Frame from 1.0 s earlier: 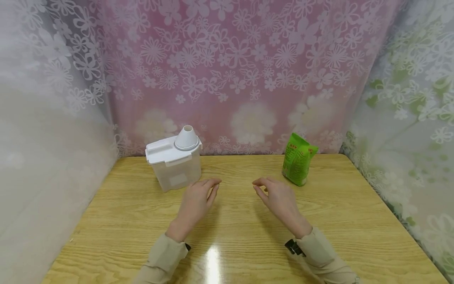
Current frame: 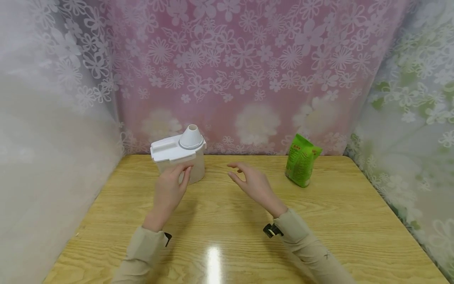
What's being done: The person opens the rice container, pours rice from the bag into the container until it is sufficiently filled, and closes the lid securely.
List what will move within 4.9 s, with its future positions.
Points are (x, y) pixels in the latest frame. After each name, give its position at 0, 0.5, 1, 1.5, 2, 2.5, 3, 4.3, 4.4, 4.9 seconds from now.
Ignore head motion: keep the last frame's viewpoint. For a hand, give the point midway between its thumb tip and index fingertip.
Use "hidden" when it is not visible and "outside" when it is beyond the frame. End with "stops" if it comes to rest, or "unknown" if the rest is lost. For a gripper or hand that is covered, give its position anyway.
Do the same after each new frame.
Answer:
left hand: (197, 167) (176, 157) (164, 149) (163, 149) (164, 149) (164, 149) (164, 150) (166, 153) stops
right hand: (232, 170) (224, 154) (219, 149) (209, 144) (204, 140) (203, 141) (204, 143) (208, 146) stops

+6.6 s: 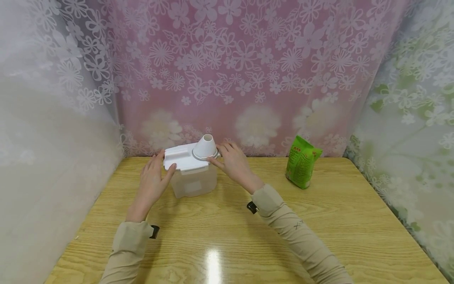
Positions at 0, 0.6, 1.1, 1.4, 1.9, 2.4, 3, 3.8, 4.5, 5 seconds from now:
translucent plastic rice container: (194, 177) (195, 178) (196, 178) (197, 178) (198, 179) (199, 179) (200, 179) (203, 181) (206, 182) (208, 183)
white container lid with cone cap: (191, 156) (192, 156) (194, 157) (195, 157) (196, 157) (197, 157) (199, 158) (201, 159) (205, 160) (207, 162)
right hand: (217, 153) (218, 153) (220, 153) (221, 154) (222, 155) (223, 155) (224, 155) (227, 157) (231, 159) (234, 160)

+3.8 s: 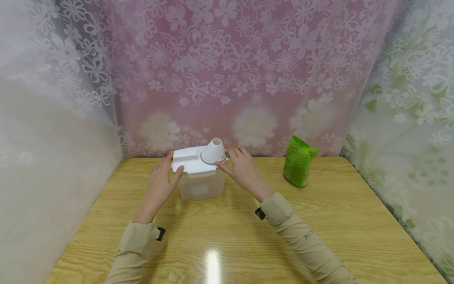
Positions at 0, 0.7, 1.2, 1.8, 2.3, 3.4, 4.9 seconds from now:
translucent plastic rice container: (201, 181) (204, 182) (206, 183) (208, 184) (211, 185) (216, 187) (225, 189)
white container lid with cone cap: (199, 159) (203, 160) (205, 162) (208, 162) (210, 163) (216, 164) (226, 166)
right hand: (225, 157) (229, 159) (231, 160) (234, 162) (237, 163) (243, 164) (253, 167)

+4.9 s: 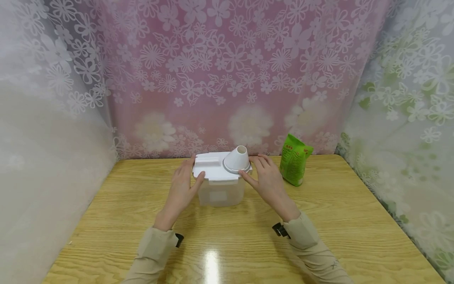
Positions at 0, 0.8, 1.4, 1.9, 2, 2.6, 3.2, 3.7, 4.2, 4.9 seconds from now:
translucent plastic rice container: (221, 189) (227, 191) (231, 193) (232, 193) (232, 194) (230, 196) stops
white container lid with cone cap: (221, 166) (228, 168) (232, 170) (234, 171) stops
left hand: (205, 164) (211, 165) (215, 167) (216, 168) (216, 168) (215, 170) (215, 171) (214, 171) (209, 167) (209, 170)
right hand: (249, 166) (256, 169) (260, 172) (261, 172) (261, 172) stops

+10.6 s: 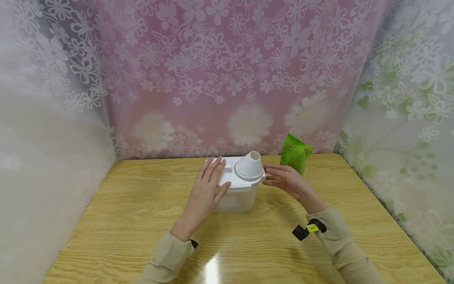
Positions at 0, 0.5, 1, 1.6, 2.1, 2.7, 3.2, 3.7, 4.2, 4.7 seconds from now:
left hand: (232, 172) (232, 172) (232, 172) (233, 172) (232, 172) (232, 172) (232, 172) (219, 164) (217, 168) (218, 171)
right hand: (268, 167) (268, 169) (267, 169) (266, 170) (266, 168) (266, 162) (260, 166) stops

